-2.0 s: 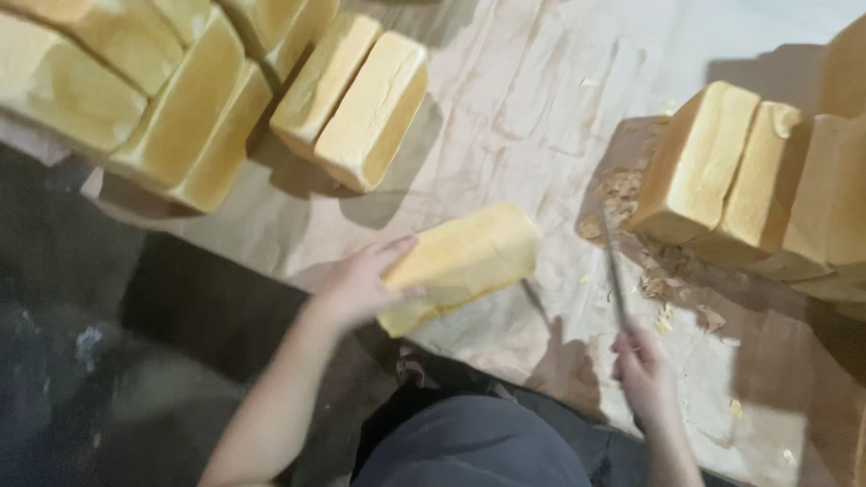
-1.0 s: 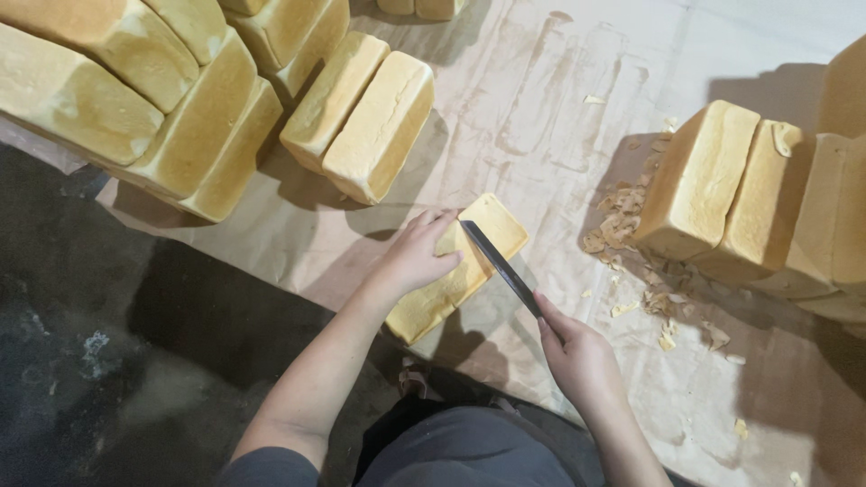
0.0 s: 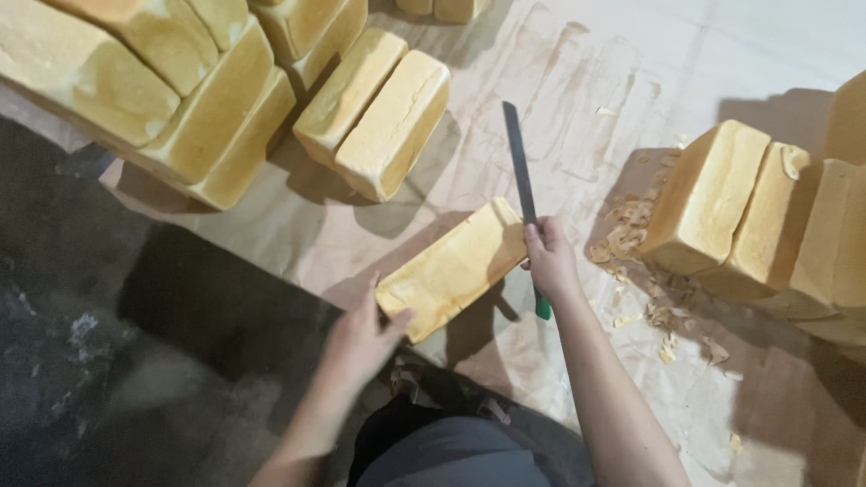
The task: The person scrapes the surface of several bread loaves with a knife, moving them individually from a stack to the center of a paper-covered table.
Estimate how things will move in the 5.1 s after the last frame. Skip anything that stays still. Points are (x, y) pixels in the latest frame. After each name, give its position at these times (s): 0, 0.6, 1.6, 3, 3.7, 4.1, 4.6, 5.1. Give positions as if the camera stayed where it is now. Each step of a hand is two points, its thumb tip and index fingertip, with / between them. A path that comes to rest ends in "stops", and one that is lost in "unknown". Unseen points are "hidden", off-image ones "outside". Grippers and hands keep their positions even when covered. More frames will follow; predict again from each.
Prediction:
long knife with yellow-green handle: (528, 210) (584, 340) (589, 282) (523, 314) (615, 331) stops
golden bread loaf: (453, 271) (532, 312) (505, 308) (499, 314) (490, 237) (488, 203) (453, 136) (461, 141)
left hand: (407, 314)/(373, 276) (485, 348)/(462, 289) (461, 320)/(440, 289) (439, 343)/(458, 314) (450, 230)/(446, 221) (455, 252)/(453, 184) (442, 188)/(429, 139) (610, 409)/(643, 292)
right hand: (534, 229)/(534, 227) (590, 368)/(597, 338) (583, 316)/(592, 281) (554, 345)/(559, 337) (691, 422)/(696, 384) outside (665, 416)/(694, 383) (612, 406)/(645, 365)

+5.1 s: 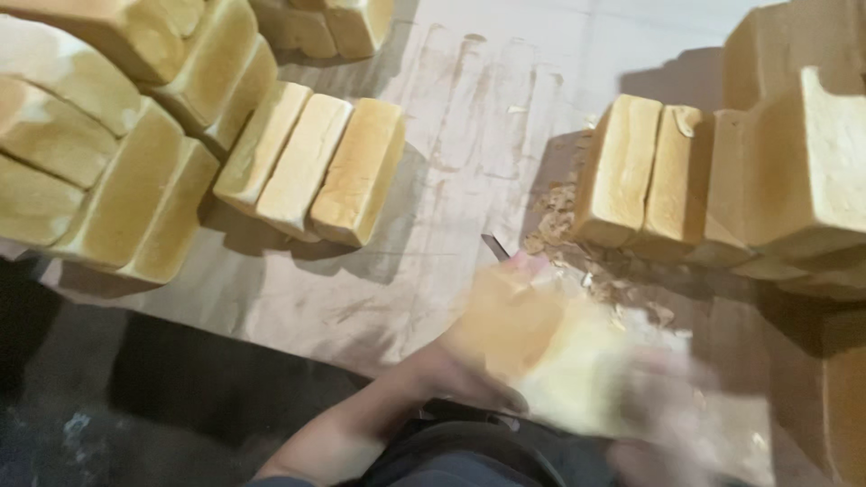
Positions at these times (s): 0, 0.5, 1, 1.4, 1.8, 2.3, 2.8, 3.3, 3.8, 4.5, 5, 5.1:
long knife with yellow-green handle: (503, 254) (560, 317) (550, 392) (549, 406) (624, 399) (557, 393) (546, 321) (586, 267) (558, 412) (557, 397) (566, 395) (555, 410)
pale bread loaf: (548, 349) (479, 343) (506, 349) (506, 347) (502, 352) (488, 352) (412, 348) (406, 344) (496, 340) (472, 335) (462, 332) (465, 337)
left hand: (526, 399)/(528, 280) (466, 399)/(450, 293) (499, 405)/(489, 299) (498, 402)/(479, 297) (491, 405)/(473, 302) (477, 401)/(463, 301) (459, 388)/(457, 314) (407, 390)/(389, 296) (475, 392)/(464, 288) (452, 384)/(440, 284) (442, 388)/(434, 294) (444, 389)/(435, 295)
right hand: (538, 394)/(551, 348) (575, 358)/(578, 329) (604, 447)/(594, 411) (593, 454)/(575, 412) (624, 436)/(617, 400) (596, 439)/(591, 401) (542, 344)/(531, 327) (585, 311)/(580, 285) (579, 431)/(564, 398) (571, 417)/(565, 385) (597, 430)/(591, 401) (582, 435)/(574, 401)

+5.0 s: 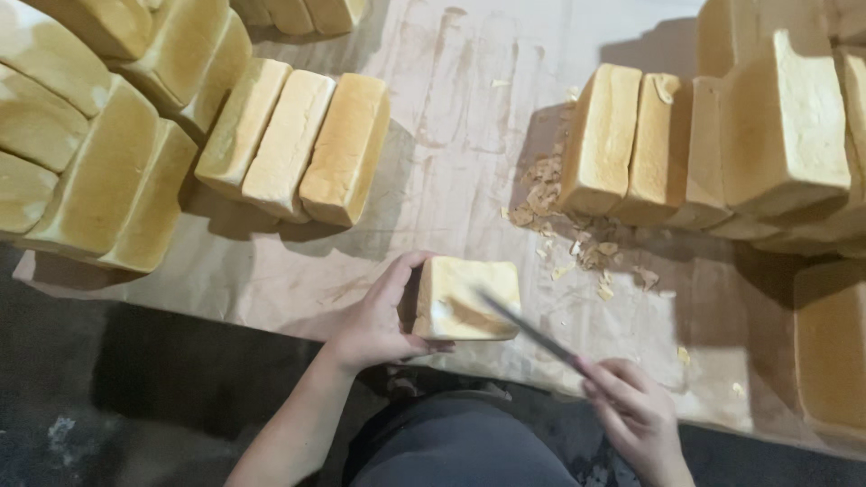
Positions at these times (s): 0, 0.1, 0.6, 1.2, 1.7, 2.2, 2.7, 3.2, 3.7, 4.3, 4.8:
long knife with yellow-green handle: (568, 358) (559, 371) (634, 378) (620, 313) (550, 323) (455, 354) (438, 355) (548, 291) (534, 245) (497, 324) (477, 326)
pale bread loaf: (468, 299) (471, 304) (467, 307) (427, 291) (430, 286) (422, 293) (423, 295) (422, 288) (436, 287) (415, 277) (419, 276)
left hand: (450, 353)/(439, 263) (452, 355)/(440, 264) (448, 358)/(438, 261) (491, 326)/(486, 256) (381, 352)/(346, 275) (374, 355)/(334, 294) (367, 351)/(338, 303) (383, 354)/(366, 280) (392, 322)/(366, 268) (429, 325)/(403, 284) (404, 305)/(385, 275)
right hand: (596, 393)/(591, 365) (584, 397)/(576, 365) (613, 374)/(622, 349) (604, 332)/(604, 320) (559, 346)/(557, 320) (475, 374)/(457, 338) (458, 378)/(439, 343) (523, 324)/(537, 292) (528, 259)/(531, 248) (521, 356)/(510, 324) (506, 360)/(488, 329)

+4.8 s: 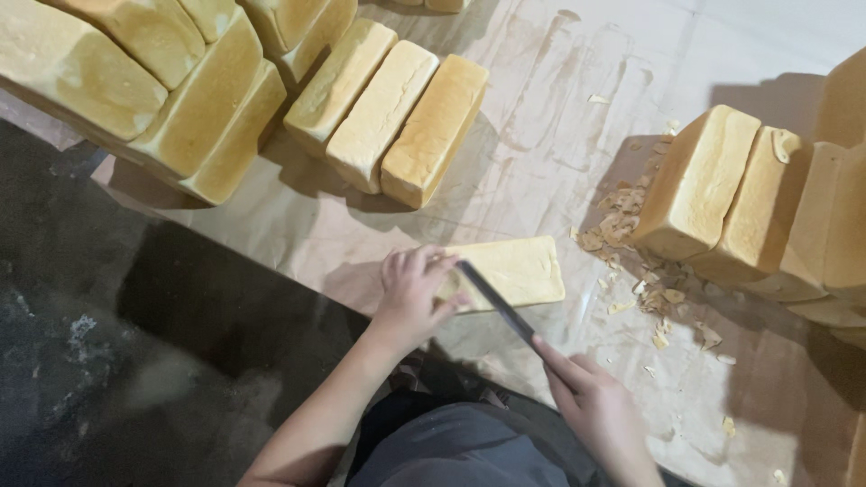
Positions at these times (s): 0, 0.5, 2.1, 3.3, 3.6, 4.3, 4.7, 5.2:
long knife with yellow-green handle: (530, 338) (574, 382) hidden (586, 296) (568, 294) (602, 271) (602, 271) (628, 299)
pale bread loaf: (484, 275) (480, 277) (483, 269) (348, 73) (352, 71) (343, 71) stops
golden-brown bread loaf: (697, 181) (697, 181) (697, 181) (697, 181) (697, 181) (689, 154) (576, 242) (551, 288)
left hand: (463, 299)/(450, 265) (489, 364)/(484, 297) (412, 287)/(411, 274) (341, 78)/(327, 51) (342, 114)/(335, 41) (375, 218)/(347, 200) (483, 286)/(472, 233) (581, 376)/(626, 313)
right hand: (553, 379)/(542, 344) (589, 417)/(582, 380) unknown

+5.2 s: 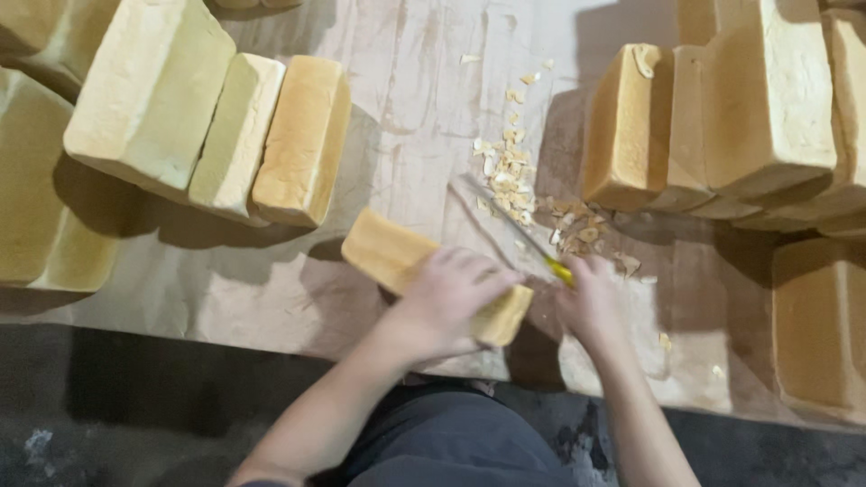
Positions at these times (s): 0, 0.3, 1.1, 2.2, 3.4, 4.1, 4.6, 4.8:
long knife with yellow-green handle: (539, 250) (567, 304) (553, 344) (567, 252) (558, 354) (575, 299) (514, 186) (528, 227)
golden-brown bread loaf: (433, 276) (462, 303) (434, 302) (441, 294) (451, 315) (428, 280) (420, 252) (415, 274)
left hand: (492, 352)/(514, 278) (468, 356)/(433, 256) (444, 358)/(397, 264) (388, 355)/(358, 275) (450, 372)/(428, 278) (435, 310)/(420, 236) (395, 345)/(361, 268) (392, 354)/(374, 275)
right hand: (563, 287)/(563, 263) (588, 339)/(580, 300) (578, 372)/(570, 345) (538, 300)/(529, 281) (588, 389)/(578, 358) (561, 317)/(553, 310) (500, 226)/(496, 205) (525, 261)/(523, 241)

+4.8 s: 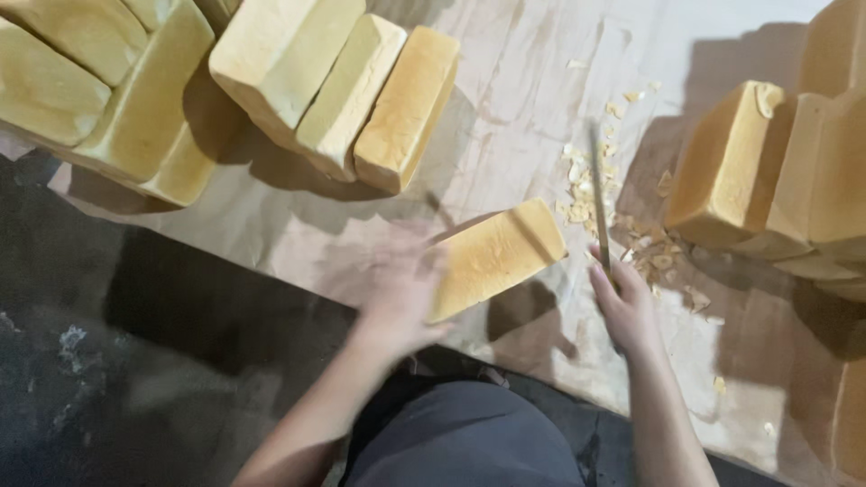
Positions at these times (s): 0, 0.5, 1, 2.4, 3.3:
long knife with yellow-green handle: (604, 243) (597, 366) (560, 373) (502, 351) (618, 379)
left hand: (450, 332)/(452, 252) (502, 337)/(504, 277) (463, 314)/(450, 302) (411, 326)/(391, 277) (531, 341)/(525, 277)
right hand: (597, 275)/(597, 255) (608, 389)/(607, 354) (583, 393)/(575, 362) (514, 371)/(498, 336) (624, 401)/(622, 367)

